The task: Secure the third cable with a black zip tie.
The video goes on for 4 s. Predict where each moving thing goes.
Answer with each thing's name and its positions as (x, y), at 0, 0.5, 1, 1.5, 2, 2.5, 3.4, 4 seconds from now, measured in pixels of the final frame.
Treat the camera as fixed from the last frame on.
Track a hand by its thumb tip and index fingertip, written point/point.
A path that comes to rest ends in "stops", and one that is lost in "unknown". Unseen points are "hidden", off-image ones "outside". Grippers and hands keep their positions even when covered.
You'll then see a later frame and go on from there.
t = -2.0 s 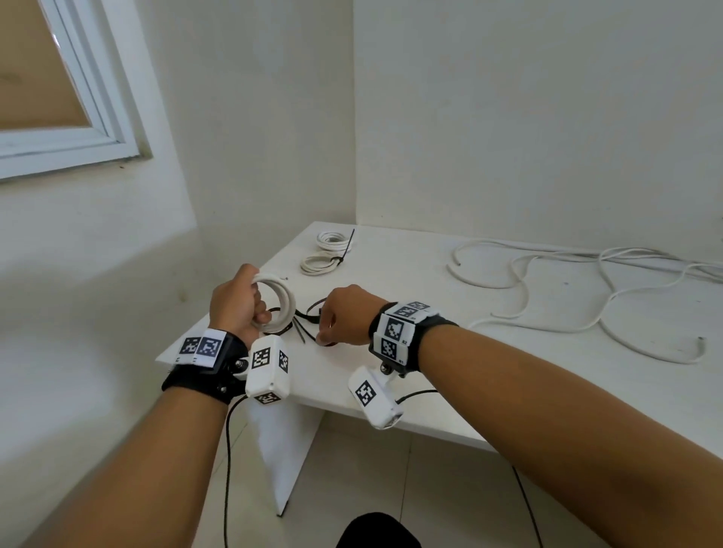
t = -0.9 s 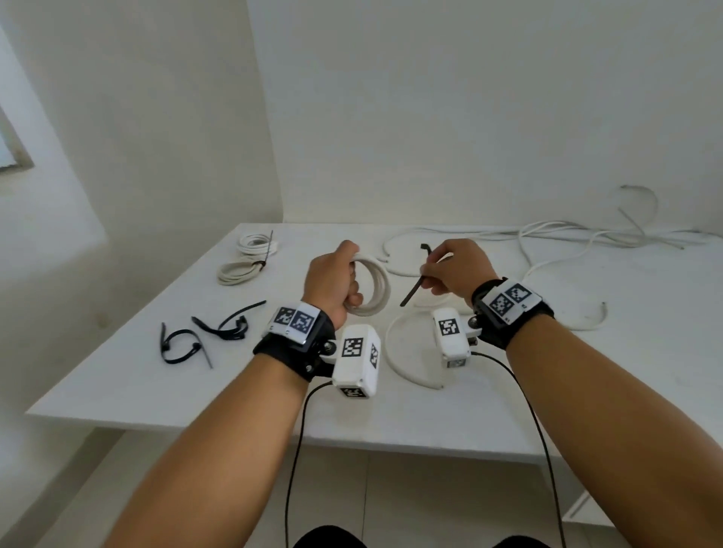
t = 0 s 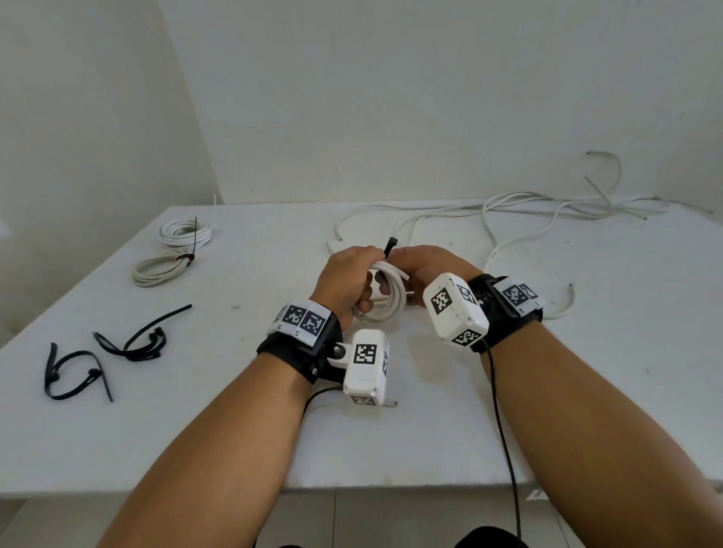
white cable: (392, 292) (371, 274) (375, 281) (378, 288) (370, 284) stops
black zip tie: (390, 246) (346, 242) (366, 240) (383, 239) (377, 251) (373, 259) (379, 258) (378, 255)
left hand: (381, 256)/(383, 265) (353, 243)/(346, 252) (355, 248)/(354, 258) (372, 248)/(377, 251) (357, 247)/(360, 252) (365, 249)/(367, 254) (368, 252)/(371, 255) (371, 246)/(374, 250)
right hand: (384, 265)/(380, 270) (380, 248)/(376, 246) (364, 245)/(370, 245) (384, 238)/(389, 246) (385, 234)/(381, 248) (380, 258)/(383, 269) (389, 259)/(392, 269) (377, 241)/(382, 268)

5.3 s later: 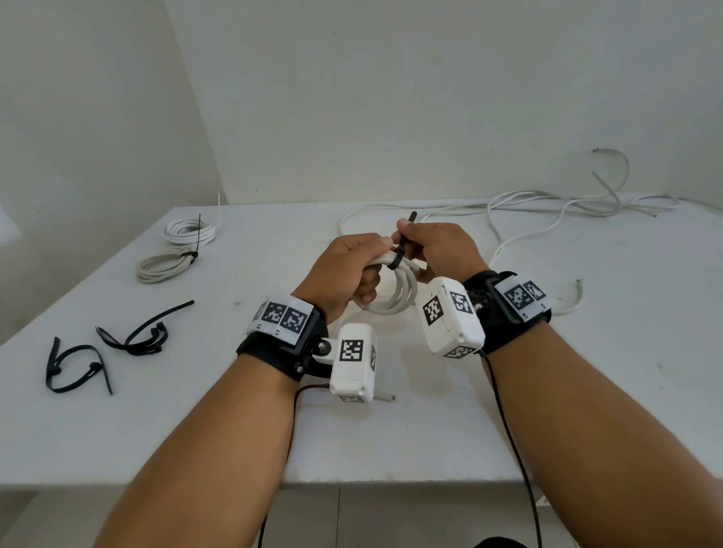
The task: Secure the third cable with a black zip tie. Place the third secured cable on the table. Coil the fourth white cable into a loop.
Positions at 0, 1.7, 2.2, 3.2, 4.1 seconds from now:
white cable: (396, 287) (249, 221) (263, 226) (244, 234) (244, 234)
black zip tie: (402, 243) (243, 197) (259, 206) stops
white cable: (415, 218) (415, 218) (415, 218) (415, 218) (332, 253)
left hand: (384, 243)/(379, 265) (253, 223)/(248, 216) (264, 233)/(261, 226) (298, 297)/(285, 258) (309, 241)/(322, 242)
right hand: (397, 223)/(393, 244) (293, 304)/(322, 265) (289, 311)/(320, 264) (313, 285)/(329, 267) (341, 239)/(340, 247)

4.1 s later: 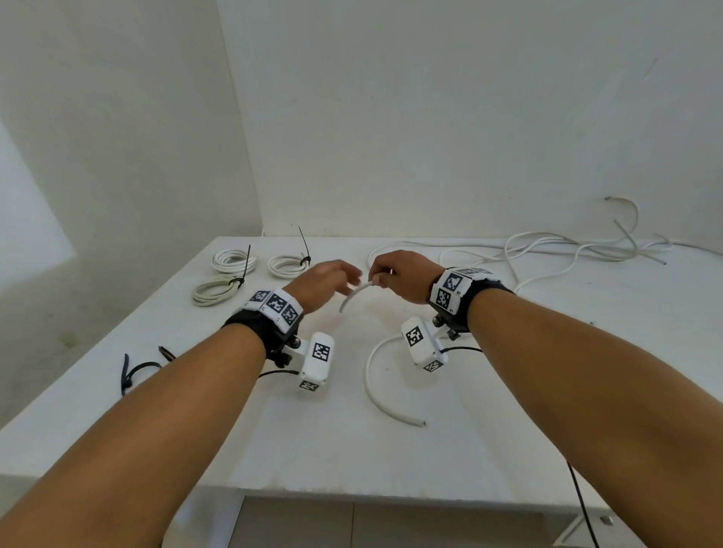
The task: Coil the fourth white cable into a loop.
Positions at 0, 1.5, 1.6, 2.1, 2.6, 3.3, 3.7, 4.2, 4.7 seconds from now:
white cable: (364, 287) (348, 298) (349, 299) (358, 261) (383, 262) (393, 279) (406, 289) (437, 269) (417, 214)
left hand: (348, 279)/(359, 278) (346, 239)/(346, 265) (349, 244)/(343, 274) (352, 256)/(341, 292) (370, 237)/(351, 269) (394, 222)/(393, 244) (409, 225)/(408, 249) (441, 262)/(431, 286) (413, 202)/(391, 228)
right hand: (376, 277)/(374, 284) (362, 303)/(363, 309) (365, 306)/(369, 311) (374, 251)/(373, 256) (378, 257)/(384, 288) (403, 293)/(395, 296) (425, 306)/(415, 306) (440, 276)/(453, 270) (452, 232)/(451, 255)

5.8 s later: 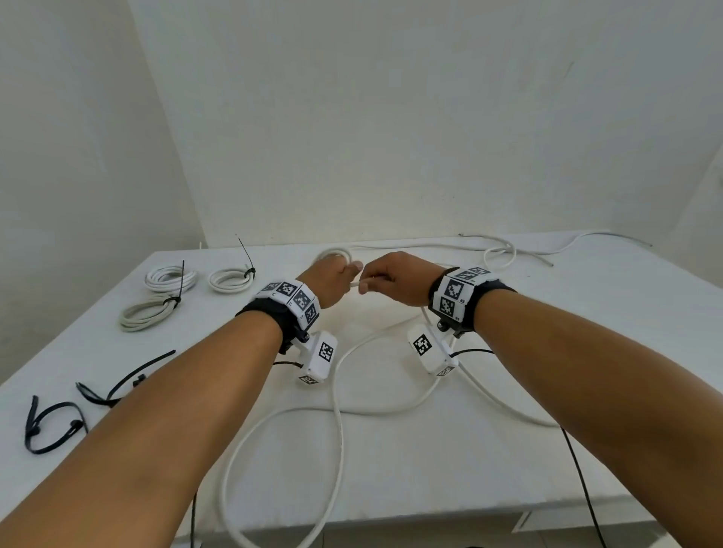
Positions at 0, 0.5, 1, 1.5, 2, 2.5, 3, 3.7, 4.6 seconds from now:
white cable: (341, 255) (352, 260) (367, 246) (333, 236) (342, 266) (362, 274) (345, 271) (291, 259) (39, 376)
black zip tie: (139, 369) (139, 369) (139, 369) (139, 369) (139, 369) (139, 369) (139, 369) hidden (123, 382)
left hand: (358, 260)/(345, 285) (333, 260)/(305, 270) (356, 221)/(334, 251) (325, 194)/(329, 212) (348, 260)/(343, 275) (355, 236)/(337, 262) (340, 219)/(320, 264) (272, 243)/(268, 259) outside
right hand: (362, 281)/(364, 291) (407, 263)/(415, 280) (389, 254)/(389, 274) (368, 286)/(358, 286) (353, 266)/(357, 264) (354, 233)/(348, 237) (348, 253)/(333, 238) (299, 249)/(294, 264) (137, 372)/(133, 371)

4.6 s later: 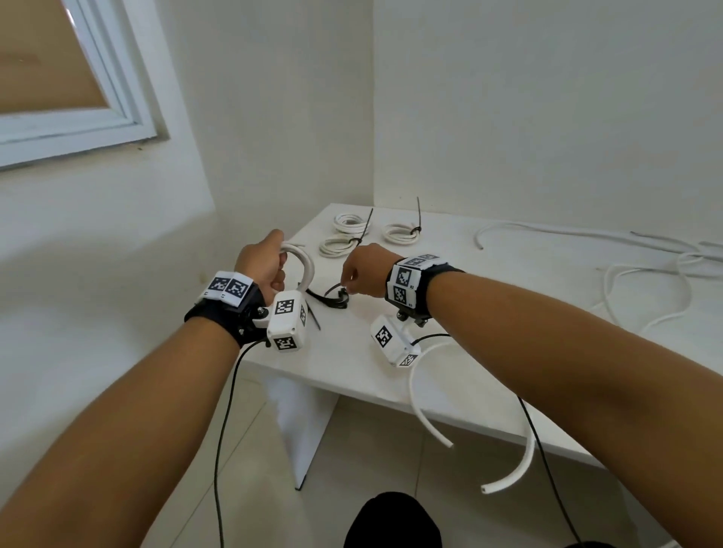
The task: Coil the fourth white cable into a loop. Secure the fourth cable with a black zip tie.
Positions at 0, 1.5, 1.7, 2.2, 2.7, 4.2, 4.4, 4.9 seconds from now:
white cable: (302, 266) (429, 277) (465, 282) (509, 288) (482, 255) (482, 276) (484, 277) (491, 278)
black zip tie: (333, 289) (449, 229) (472, 243) (516, 239) (469, 233) (501, 241) (502, 243) (512, 247)
left hand: (283, 243)/(284, 254) (420, 240)/(417, 258) (456, 244)/(454, 264) (499, 252)/(497, 266) (464, 230)/(465, 240) (484, 235)/(490, 243) (490, 235)/(496, 243) (502, 235)/(508, 244)
right hand: (349, 284)/(343, 283) (438, 250)/(441, 248) (463, 255)/(456, 259) (506, 256)/(510, 261) (485, 270)/(486, 233) (508, 226)/(517, 235) (504, 236)/(498, 249) (512, 239)/(508, 252)

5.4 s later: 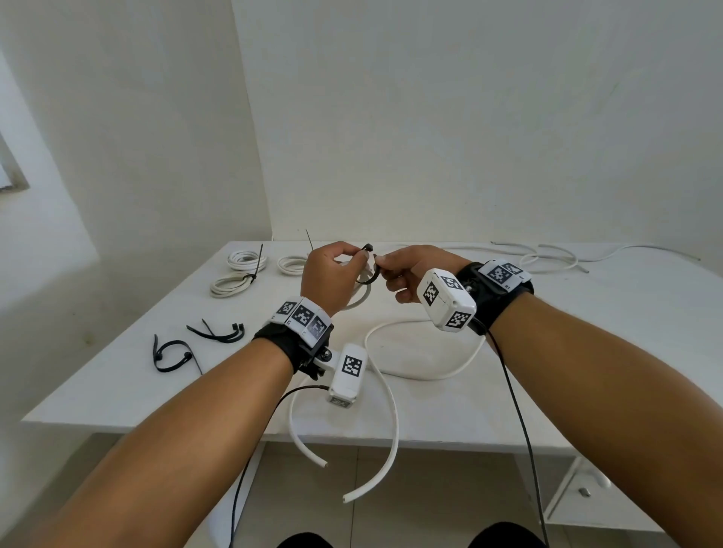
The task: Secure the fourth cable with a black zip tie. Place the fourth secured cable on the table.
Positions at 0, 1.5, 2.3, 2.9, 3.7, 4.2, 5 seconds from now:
white cable: (361, 292) (364, 289) (363, 295) (369, 293) (307, 289) (296, 273) (306, 283)
black zip tie: (371, 264) (375, 270) (370, 269) (372, 250) (314, 259) (305, 261) (315, 276)
left hand: (363, 252)/(366, 259) (370, 259)/(374, 261) (364, 261)/(371, 261) (362, 247)/(371, 263) (308, 264)/(315, 267) (300, 281)/(294, 270) (340, 254)/(332, 258)
right hand: (377, 264)/(380, 273) (374, 255)/(376, 268) (371, 247)/(375, 259) (374, 233)/(372, 247) (364, 296)/(387, 296) (356, 311)/(385, 310) (366, 303)/(385, 281)

